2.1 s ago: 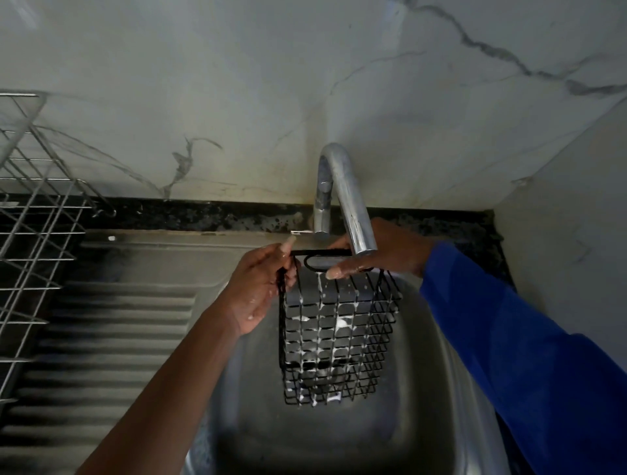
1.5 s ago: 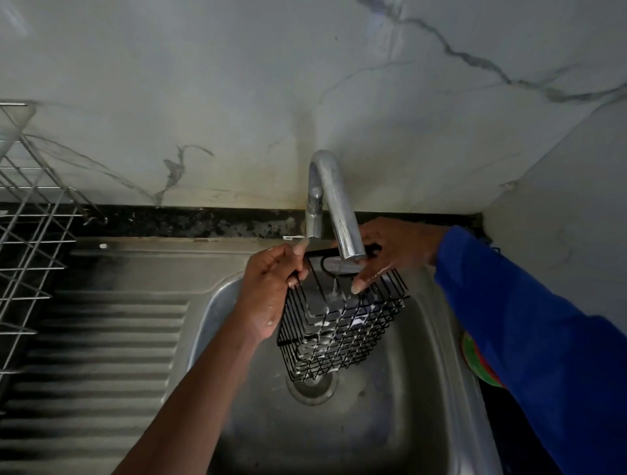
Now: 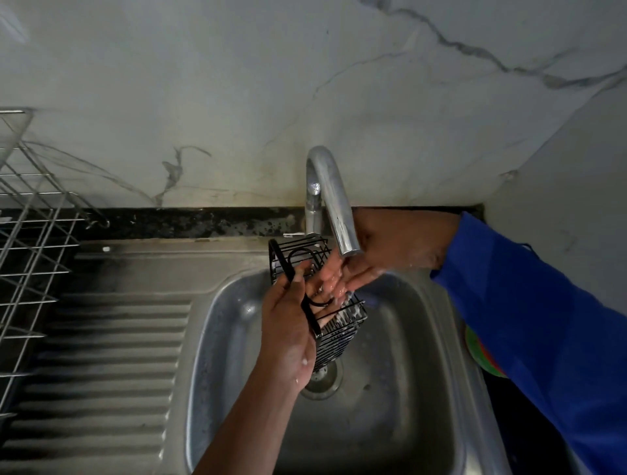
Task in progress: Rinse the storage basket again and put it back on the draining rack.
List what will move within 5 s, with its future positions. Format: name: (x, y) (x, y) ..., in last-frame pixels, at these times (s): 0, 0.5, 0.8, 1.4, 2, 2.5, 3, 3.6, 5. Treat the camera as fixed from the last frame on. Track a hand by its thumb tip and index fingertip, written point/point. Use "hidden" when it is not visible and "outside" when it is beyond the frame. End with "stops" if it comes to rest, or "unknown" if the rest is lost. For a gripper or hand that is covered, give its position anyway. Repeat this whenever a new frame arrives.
black wire storage basket: (321, 302) (314, 296) (299, 292) (327, 322) (322, 343) (328, 315) (325, 311) (319, 334) (333, 316)
left hand: (300, 271)/(322, 264) (298, 282)/(308, 266) (299, 290)/(300, 273) (297, 293)/(327, 317) (332, 265)/(330, 304) (328, 225)/(329, 271) (320, 255)/(294, 284) (287, 316)/(281, 321) (296, 257)/(291, 291)
right hand: (338, 270)/(329, 268) (349, 268)/(337, 268) (312, 266)/(310, 274) (320, 249)/(311, 255) (337, 281)/(323, 281) (325, 263)/(322, 266) (320, 279)/(328, 288) (328, 284)/(338, 291) (323, 263)/(341, 271)

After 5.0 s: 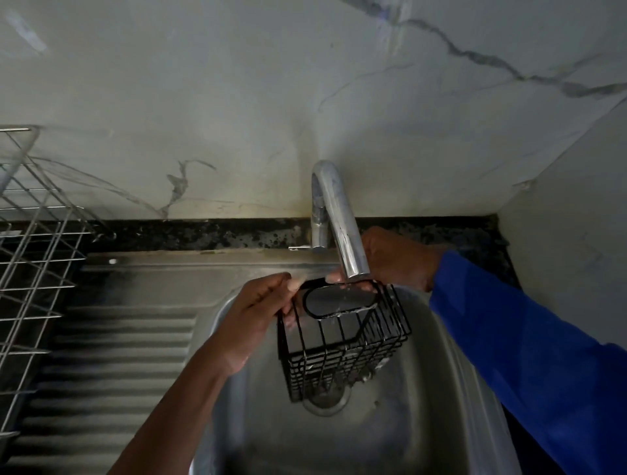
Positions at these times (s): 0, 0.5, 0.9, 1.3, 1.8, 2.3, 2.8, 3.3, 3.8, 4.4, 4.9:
black wire storage basket: (339, 338) (320, 329) (315, 342) (323, 325) (326, 322) (329, 321) (334, 321) (335, 325) (361, 332) (365, 328) (358, 322)
left hand: (301, 275)/(296, 311) (303, 289)/(292, 309) (313, 293)/(309, 316) (303, 284)/(319, 298) (304, 278)/(329, 291) (308, 278)/(332, 289) (310, 275)/(336, 284) (317, 274)/(331, 292) (340, 288)/(339, 287) (363, 295)/(358, 272) (383, 275)/(356, 284)
right hand: (329, 281)/(348, 290) (343, 278)/(347, 288) (327, 269)/(324, 265) (337, 285)/(336, 283) (344, 289)/(334, 288) (361, 306)/(347, 310) (362, 311)/(345, 315) (343, 282)/(331, 257) (372, 256)/(361, 245) (407, 276)/(394, 266) (394, 280)/(388, 267)

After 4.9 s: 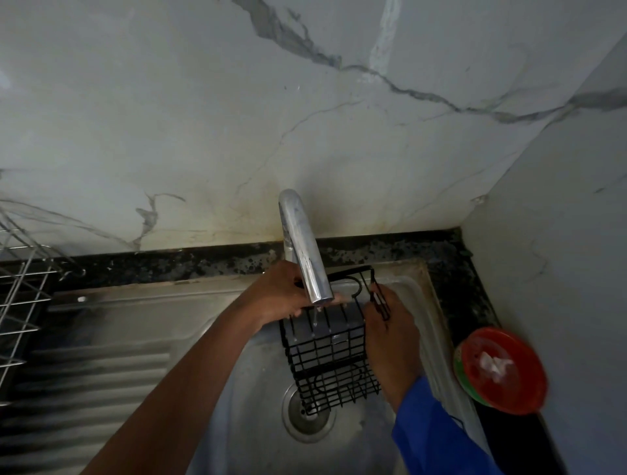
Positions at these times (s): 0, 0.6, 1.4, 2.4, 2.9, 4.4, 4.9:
black wire storage basket: (331, 343) (275, 378) (296, 380) (293, 384) (308, 383) (315, 390) (325, 374)
left hand: (350, 295)/(326, 306) (277, 303)/(269, 337) (265, 338)/(260, 357) (278, 333)/(286, 363) (274, 329)/(298, 348) (295, 313)/(323, 316) (304, 299)/(340, 317)
right hand: (363, 298)/(358, 286) (305, 340)/(295, 315) (309, 333)/(305, 334) (284, 295)/(281, 291) (305, 323)/(299, 306) (327, 328)/(310, 310) (331, 322)/(319, 298)

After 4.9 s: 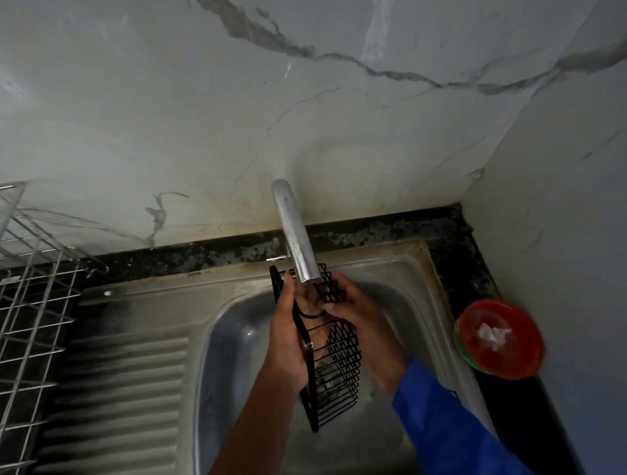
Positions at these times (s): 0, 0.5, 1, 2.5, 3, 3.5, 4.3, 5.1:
black wire storage basket: (323, 348) (323, 355) (322, 350) (304, 346) (310, 375) (334, 383) (291, 389) (290, 377)
left hand: (302, 282)/(335, 296) (293, 267)/(326, 284) (295, 273)/(331, 292) (266, 279)/(314, 297) (298, 318)/(320, 320) (320, 370)/(342, 348) (293, 317)/(315, 326) (278, 303)/(301, 327)
right hand: (327, 301)/(315, 279) (305, 285)/(304, 275) (293, 291)/(300, 280) (319, 286)/(306, 302) (310, 308)/(300, 315) (315, 305)/(317, 313) (316, 307)/(316, 319) (316, 293)/(311, 292)

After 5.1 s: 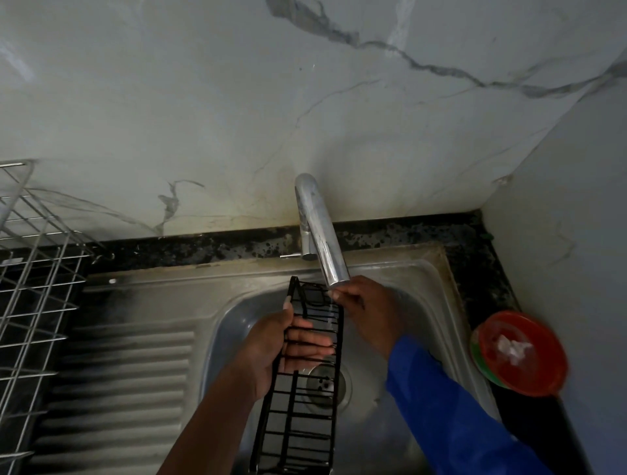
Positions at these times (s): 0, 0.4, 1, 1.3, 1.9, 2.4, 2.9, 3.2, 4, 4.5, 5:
black wire storage basket: (302, 380) (307, 397) (320, 379) (315, 391) (329, 331) (325, 340) (348, 319) (353, 303) (334, 326) (304, 357) (337, 357)
left hand: (292, 303)/(315, 329) (302, 314)/(321, 345) (315, 290)/(332, 316) (303, 276)/(319, 301) (343, 281)/(340, 284) (330, 280)/(334, 284) (351, 298)/(357, 266) (339, 315)/(338, 272) (337, 324)/(321, 271) (308, 337)/(277, 286) (329, 361)/(310, 300)
right hand: (331, 294)/(327, 292) (314, 305)/(311, 309) (341, 286)/(354, 305) (325, 293)/(332, 317) (363, 272)/(365, 301) (362, 282)/(361, 309) (384, 272)/(379, 295) (387, 265)/(384, 291) (344, 283)/(343, 304) (334, 284)/(339, 270) (331, 279)/(341, 274)

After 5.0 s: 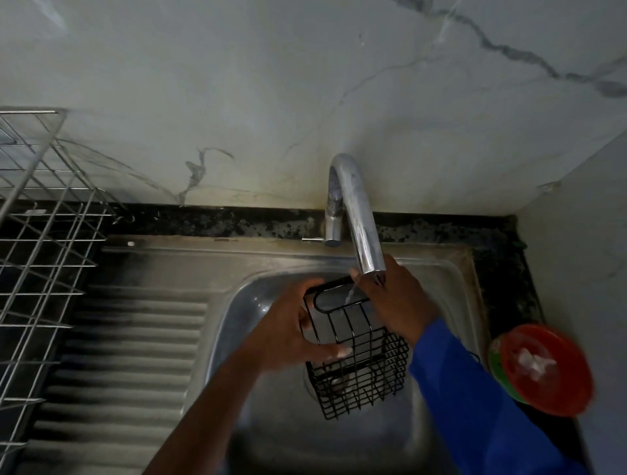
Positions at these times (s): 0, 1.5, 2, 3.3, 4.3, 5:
black wire storage basket: (353, 348) (336, 340) (314, 358) (345, 332) (326, 350) (346, 349)
left hand: (345, 351)/(330, 287) (330, 286)/(330, 310) (312, 283)/(317, 321) (309, 270)/(303, 277) (321, 257)/(310, 302) (299, 252)/(313, 269)
right hand: (354, 268)/(364, 264) (337, 298)/(337, 271) (315, 290)/(317, 287) (363, 297)/(387, 329) (326, 259)/(330, 268) (391, 316)/(387, 342)

